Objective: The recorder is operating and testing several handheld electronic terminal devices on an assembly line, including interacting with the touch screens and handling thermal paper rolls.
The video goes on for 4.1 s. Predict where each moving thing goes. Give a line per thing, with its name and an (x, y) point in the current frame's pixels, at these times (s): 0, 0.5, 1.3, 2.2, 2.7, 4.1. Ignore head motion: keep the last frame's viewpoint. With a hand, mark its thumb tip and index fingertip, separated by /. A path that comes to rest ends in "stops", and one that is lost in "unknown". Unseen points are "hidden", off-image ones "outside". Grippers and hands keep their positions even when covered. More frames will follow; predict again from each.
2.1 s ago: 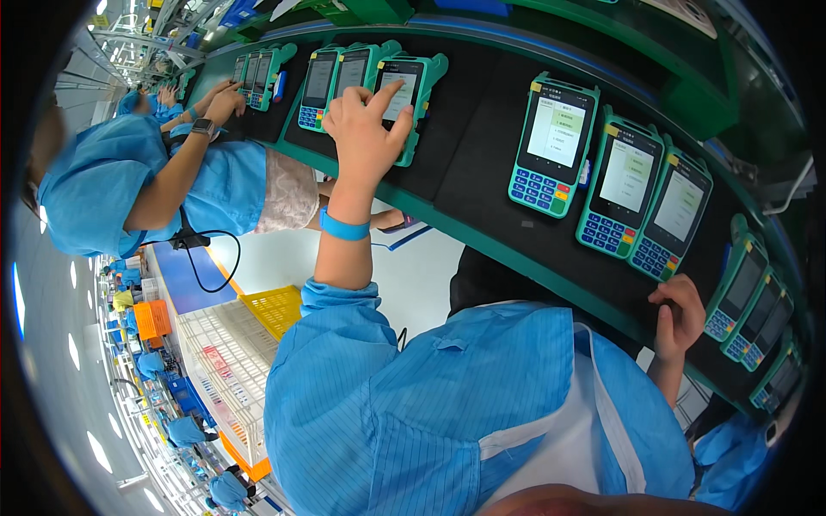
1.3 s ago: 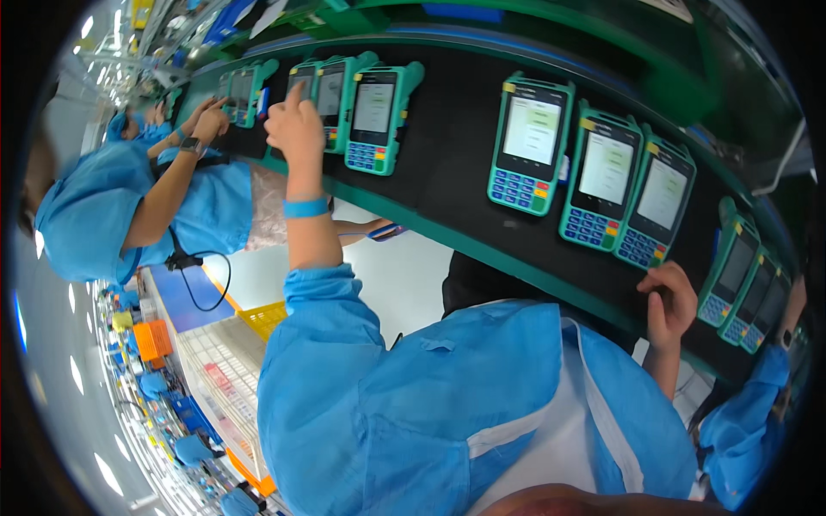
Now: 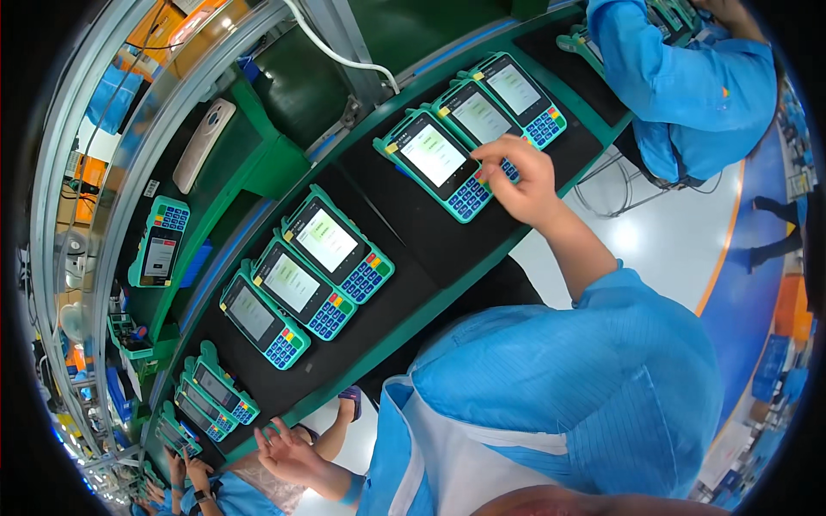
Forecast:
left hand: (262, 446)/(259, 426) (242, 338)/(231, 332) (274, 343)/(252, 337) (240, 422)/(223, 419) (217, 423)/(207, 421) (241, 403)/(228, 394)
right hand: (496, 167)/(479, 156) (531, 151)/(524, 142) (227, 251)/(207, 249) (227, 297)/(196, 306) (369, 341)/(354, 345) (364, 343)/(352, 345)

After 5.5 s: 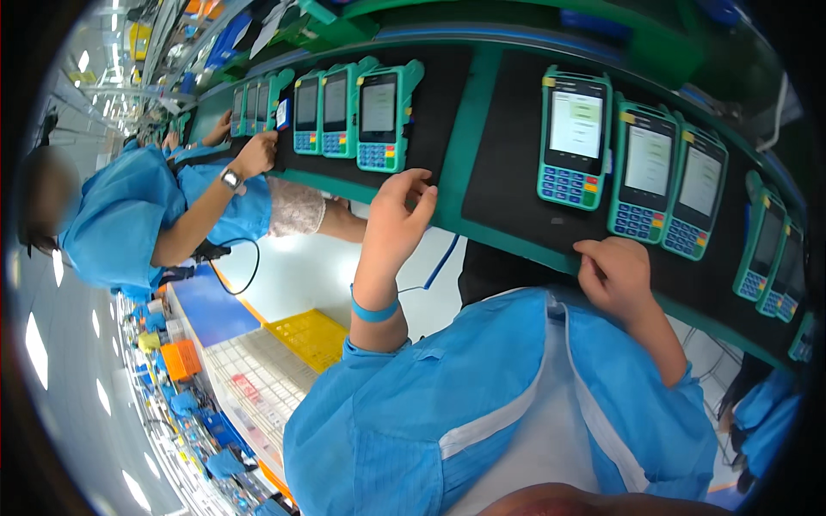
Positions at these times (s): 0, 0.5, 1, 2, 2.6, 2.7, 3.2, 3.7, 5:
left hand: (433, 191)/(426, 176) (424, 163)/(440, 125) (446, 150)/(488, 102) (483, 169)/(479, 143) (503, 185)/(493, 167) (498, 188)/(486, 172) (500, 193)/(483, 172) (501, 190)/(483, 169) (504, 181)/(504, 151)
right hand: (587, 260)/(583, 250) (567, 278)/(569, 275) (552, 278)/(558, 276) unknown

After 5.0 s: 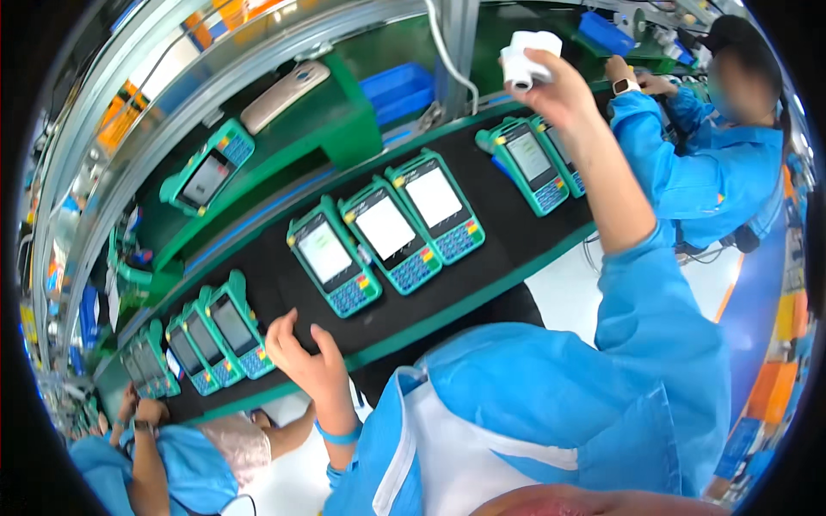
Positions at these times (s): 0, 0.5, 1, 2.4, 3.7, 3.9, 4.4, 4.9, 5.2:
white thermal paper roll: (519, 74) (419, 257) (414, 264) (294, 202) (300, 203) (301, 201) (311, 208) stops
white thermal paper roll: (545, 45) hidden hidden (423, 274) (422, 272) (420, 272) (420, 273) (415, 263) (409, 260)
white thermal paper roll: (524, 48) (426, 226) (424, 240) (435, 235) (435, 236) (434, 235) (434, 237) (437, 232) (439, 232)
left hand: (314, 331)/(295, 314) (429, 279)/(396, 262) (428, 276)/(392, 259) (301, 219)/(281, 202) (303, 221)/(300, 200) (305, 219)/(304, 197) (299, 211)/(301, 191) (412, 284)/(389, 257) (418, 277)/(391, 242)
right hand: (528, 53)/(524, 45) (405, 277)/(404, 210) (421, 300)/(400, 224) (443, 263)/(408, 237) (441, 268)/(407, 234) (441, 267)/(408, 234) (440, 269)/(407, 236) (437, 265)/(411, 226) (434, 268)/(414, 223)

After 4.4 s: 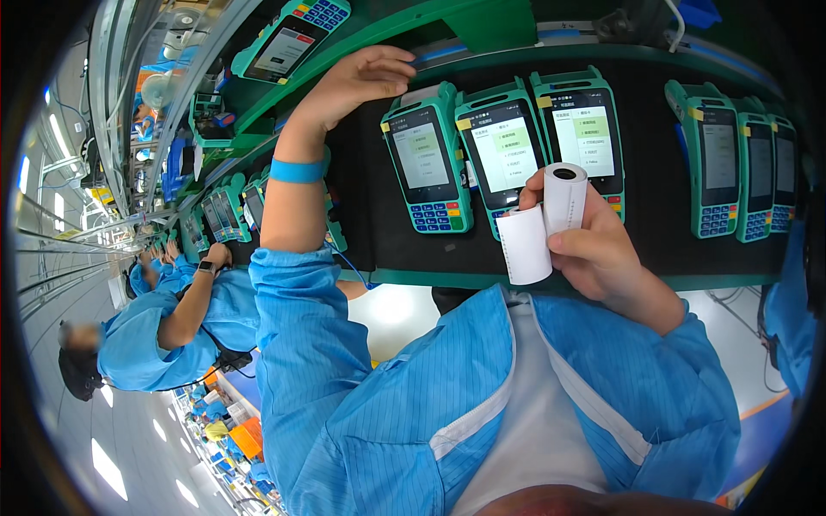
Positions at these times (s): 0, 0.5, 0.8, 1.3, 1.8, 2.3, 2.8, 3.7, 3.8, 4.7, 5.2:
white thermal paper roll: (524, 245) (523, 229) (516, 224) (461, 56) (488, 80) (492, 86) stops
white thermal paper roll: (564, 199) (571, 194) (573, 201) (576, 201) (571, 200) (570, 200) (570, 201) (565, 182) (559, 173) (560, 57) (560, 71)
left hand: (407, 91)/(416, 64) (508, 251)/(497, 199) (521, 242)/(508, 181) (464, 78)/(459, 33) (488, 93)/(499, 75) (485, 89)/(501, 67) (483, 65)/(490, 48) (562, 217)/(550, 153) (557, 204)/(542, 140) (551, 66)/(553, 37) (551, 80)/(556, 66)
right hand: (552, 246)/(532, 178) (551, 238)/(542, 168) (546, 241)/(546, 172) (548, 239)/(548, 169) (545, 243)/(538, 173) (542, 243)/(536, 170) (542, 243)/(535, 173) (556, 253)/(566, 137) (553, 252)/(570, 136) (545, 272)/(541, 178) (546, 267)/(543, 179)

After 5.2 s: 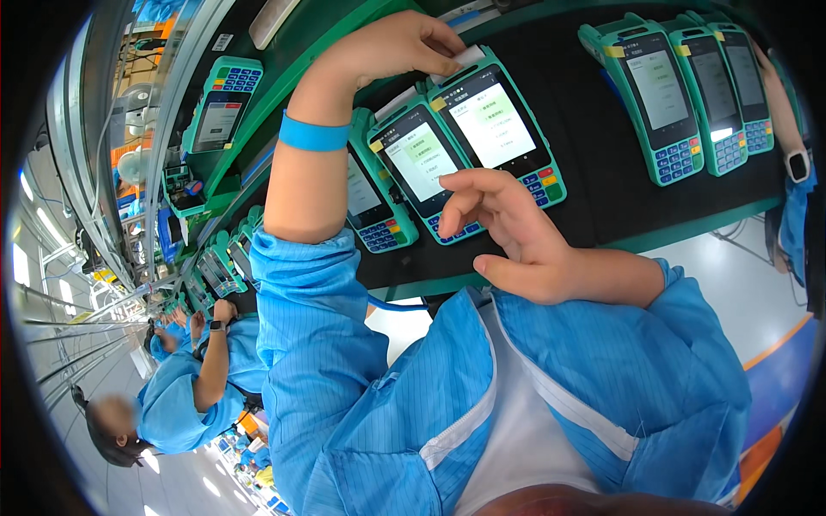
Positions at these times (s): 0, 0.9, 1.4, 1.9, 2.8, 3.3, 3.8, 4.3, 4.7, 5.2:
black mat with three green terminals: (429, 174) (429, 174) (429, 174) (429, 174) (431, 161) (448, 142) (451, 160) stops
left hand: (456, 72)/(463, 54) (335, 264)/(324, 260) (370, 300)/(345, 278) (347, 301)/(335, 281) (312, 174)/(302, 170) (327, 175)/(312, 165) (342, 201)/(312, 179) (316, 161)/(307, 144) (328, 164)/(311, 141) unknown
right hand: (481, 265)/(444, 183) (479, 263)/(440, 218) (489, 293)/(454, 273) (571, 250)/(562, 233) (696, 196)/(701, 184) (690, 197)/(692, 188) (595, 189)/(569, 183) (543, 83)/(537, 44) (529, 105)/(522, 49) (529, 108)/(517, 55)

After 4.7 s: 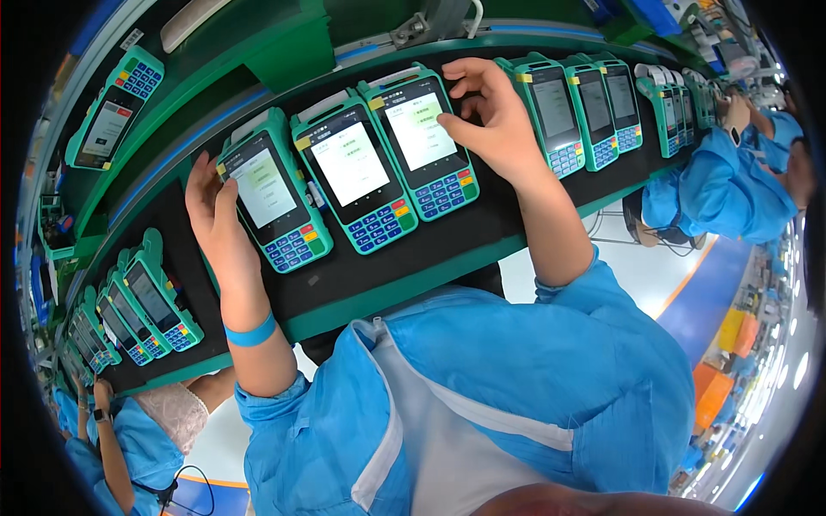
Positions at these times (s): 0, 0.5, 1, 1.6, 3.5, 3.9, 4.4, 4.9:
right hand: (446, 120)/(450, 71) (445, 123)/(445, 76) (444, 126)/(444, 82) (450, 122)/(450, 75) (461, 106)/(460, 77) (461, 102)/(461, 77) (460, 93)/(457, 77) (461, 92)/(457, 73)

